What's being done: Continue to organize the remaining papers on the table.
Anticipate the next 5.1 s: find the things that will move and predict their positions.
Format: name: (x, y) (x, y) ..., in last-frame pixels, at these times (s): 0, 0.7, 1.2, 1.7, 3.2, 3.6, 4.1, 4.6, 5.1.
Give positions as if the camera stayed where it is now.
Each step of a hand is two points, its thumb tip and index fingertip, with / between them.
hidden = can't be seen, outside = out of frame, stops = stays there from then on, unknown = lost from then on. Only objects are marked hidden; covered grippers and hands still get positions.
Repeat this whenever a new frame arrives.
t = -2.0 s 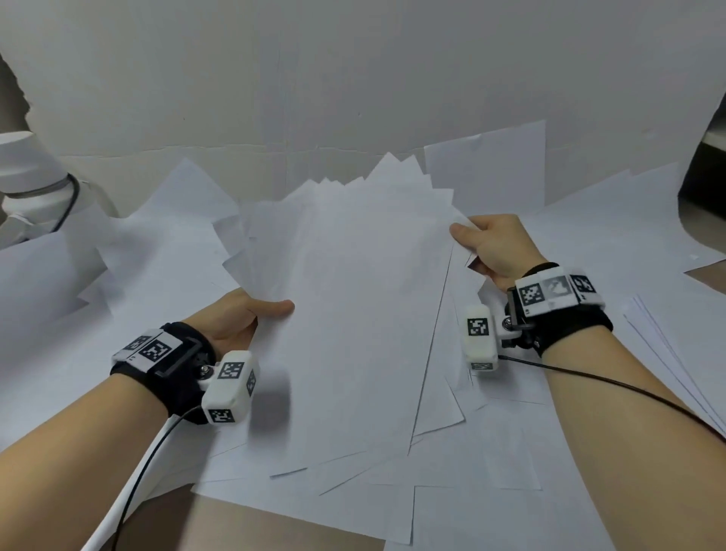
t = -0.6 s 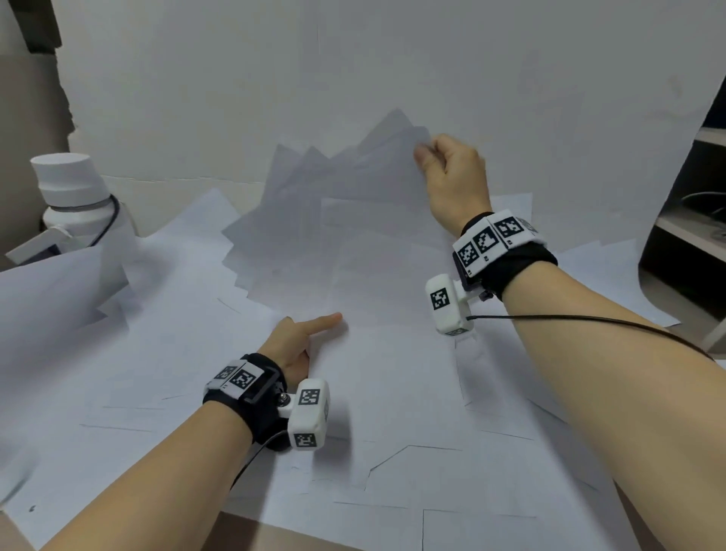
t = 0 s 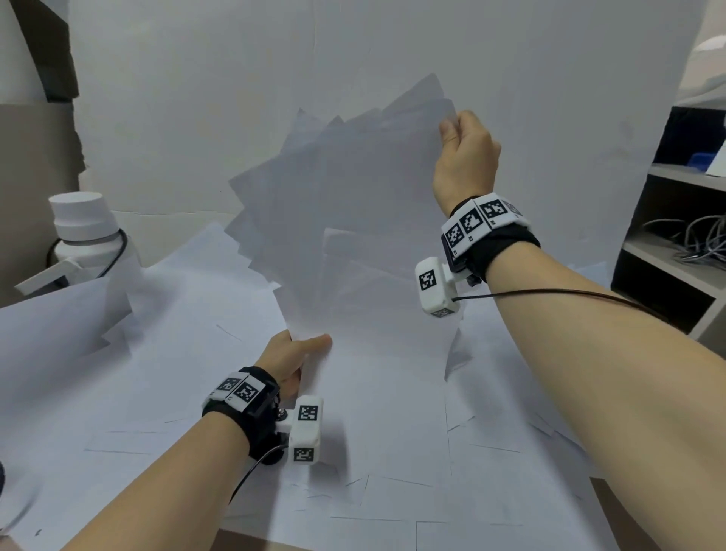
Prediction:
stack of white paper sheets: (357, 267) (362, 324) (356, 344) (364, 338) (378, 324) (372, 340) (354, 338) (376, 357) (368, 379)
left hand: (329, 344)/(325, 338) (296, 352)/(298, 342) (311, 341)/(309, 353) (312, 360)/(309, 366) (394, 344)/(377, 341) (314, 344)/(317, 348) (332, 343)/(328, 345) (307, 361)/(303, 362) (324, 365)/(298, 367)
right hand: (451, 126)/(454, 148) (452, 204)/(450, 208) (437, 274)/(463, 268) (448, 251)/(451, 253) (459, 355)/(456, 359) (442, 379)/(440, 367) (414, 382)/(408, 372) (462, 358)/(461, 359) (441, 355)/(444, 361)

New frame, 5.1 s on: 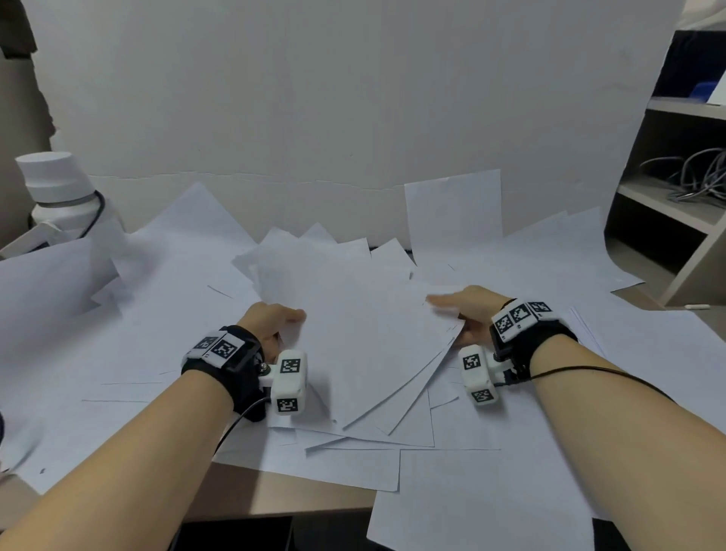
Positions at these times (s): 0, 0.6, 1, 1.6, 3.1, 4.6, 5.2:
stack of white paper sheets: (357, 329) (364, 331) (338, 307) (331, 306) (324, 314) (326, 308) (311, 269)
left hand: (313, 317)/(291, 323) (296, 322)/(287, 314) (297, 314)/(291, 295) (282, 301)/(284, 284) (266, 307)/(262, 293) (285, 299)/(287, 289) (275, 256)/(268, 248)
right hand: (427, 302)/(431, 309) (450, 290)/(450, 292) (417, 293)/(420, 299) (414, 271)/(418, 269) (400, 258)/(415, 263) (376, 238)/(395, 241) (370, 255)/(371, 261)

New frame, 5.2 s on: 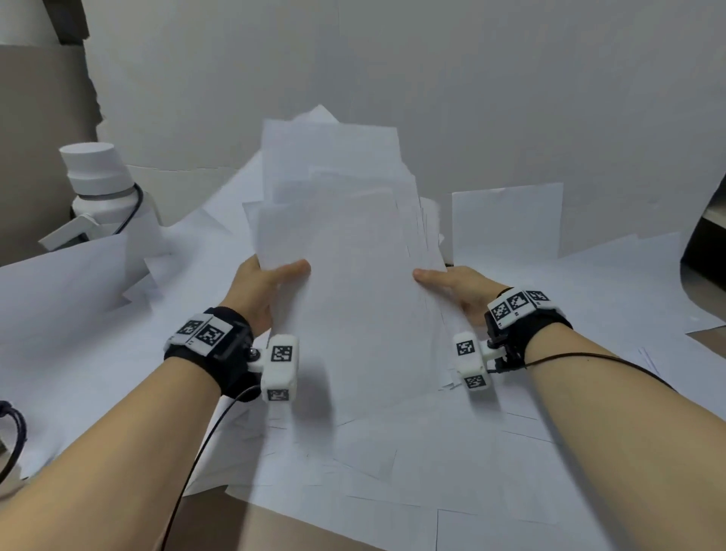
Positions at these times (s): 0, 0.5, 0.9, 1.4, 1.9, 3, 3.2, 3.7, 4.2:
stack of white paper sheets: (346, 284) (364, 300) (376, 255) (378, 177) (385, 337) (401, 336) (395, 337) (420, 358) (416, 352)
small bunch of white paper sheets: hidden hidden hidden hidden hidden (304, 192) (309, 156) (426, 254) hidden
left hand: (309, 268)/(303, 257) (326, 284)/(318, 268) (343, 238)/(334, 206) (333, 189)/(324, 172) (311, 282)/(315, 284) (283, 168)/(283, 156) (272, 108)/(266, 99) (426, 244)/(414, 233) (351, 267)/(333, 277)
right hand: (413, 273)/(411, 278) (411, 302)/(408, 296) (434, 231)/(443, 213) (456, 212)/(478, 194) (427, 334)/(419, 325) (456, 338)/(446, 331) (452, 335)/(445, 330) (467, 339)/(453, 336) (504, 279)/(465, 295)

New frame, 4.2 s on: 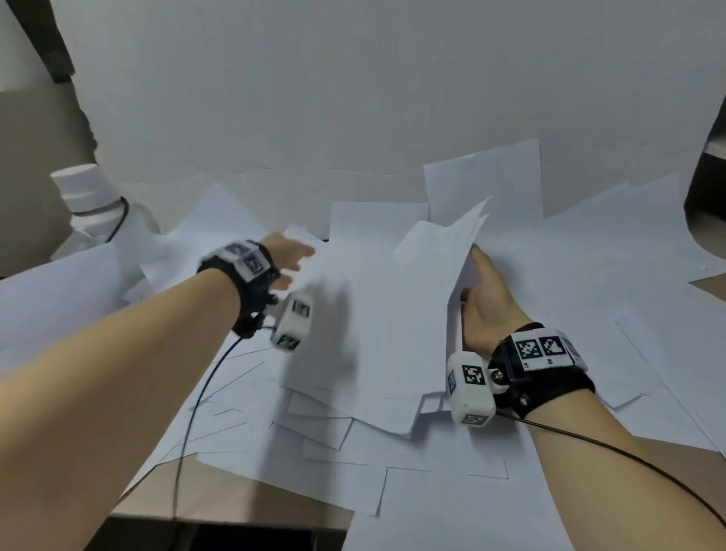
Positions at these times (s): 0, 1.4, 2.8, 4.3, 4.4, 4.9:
stack of white paper sheets: (380, 324) (385, 345) (399, 282) (381, 214) (383, 192) (393, 163)
left hand: (317, 250)/(305, 262) (332, 269)/(339, 257) (342, 248)/(344, 252) (337, 220)/(331, 198) (330, 205)/(327, 186) (343, 191)/(325, 163)
right hand: (458, 241)/(427, 263) (412, 289)/(414, 285) (452, 228)/(455, 205) (432, 208)/(445, 178) (445, 193)/(450, 168) (427, 173)/(466, 148)

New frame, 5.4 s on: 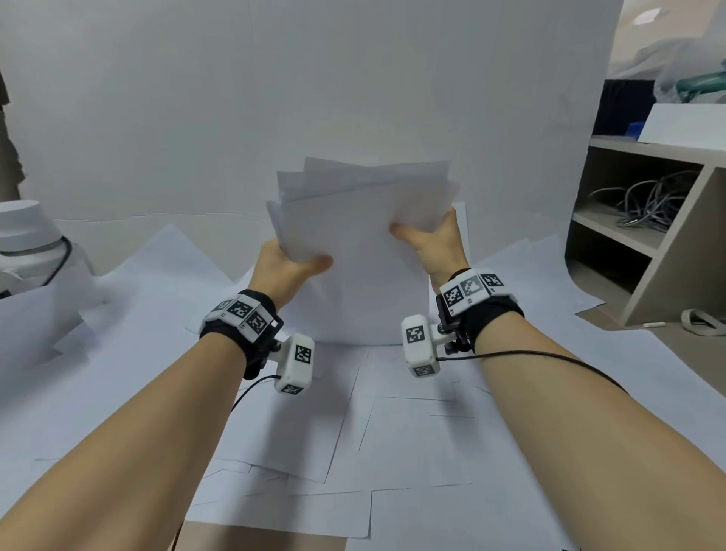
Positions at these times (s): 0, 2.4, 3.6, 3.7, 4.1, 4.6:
stack of white paper sheets: (361, 252) (325, 321) (360, 351) (362, 352) (365, 339) (354, 290)
left hand: (330, 262)/(321, 241) (299, 338)/(299, 344) (306, 341)/(281, 345) (302, 347)/(286, 347) (303, 346)/(298, 329) (283, 288)/(280, 270)
right hand: (390, 230)/(420, 210) (371, 319)/(373, 327) (415, 343)/(429, 341) (428, 341)/(438, 340) (429, 330)/(431, 315) (433, 297)/(437, 278)

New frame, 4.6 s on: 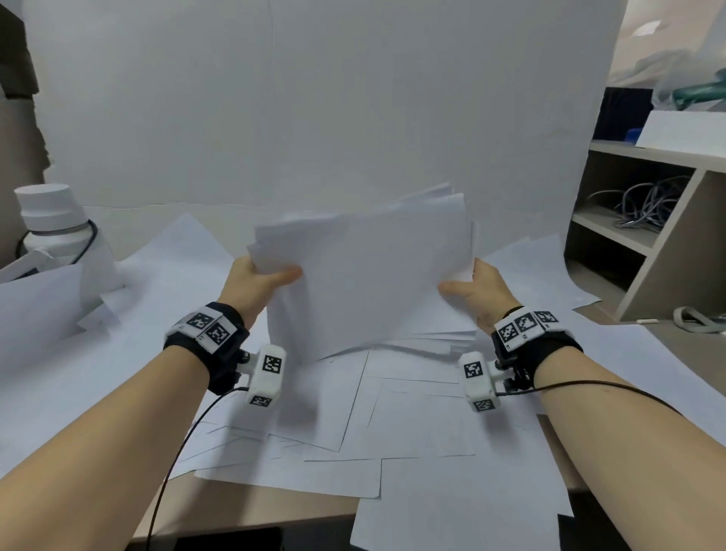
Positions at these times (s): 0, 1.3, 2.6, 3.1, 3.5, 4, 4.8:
stack of white paper sheets: (365, 276) (375, 284) (371, 271) (370, 270) (372, 255) (373, 262) (370, 261)
left hand: (299, 272)/(296, 255) (321, 276)/(314, 260) (319, 260)/(299, 252) (324, 262)/(315, 247) (325, 253)/(311, 237) (326, 240)/(308, 186) (326, 248)/(318, 240)
right hand: (439, 285)/(444, 267) (440, 282)/(448, 268) (429, 260)/(459, 235) (444, 247)/(466, 203) (436, 251)/(435, 238) (431, 263)/(434, 250) (426, 260)/(425, 250)

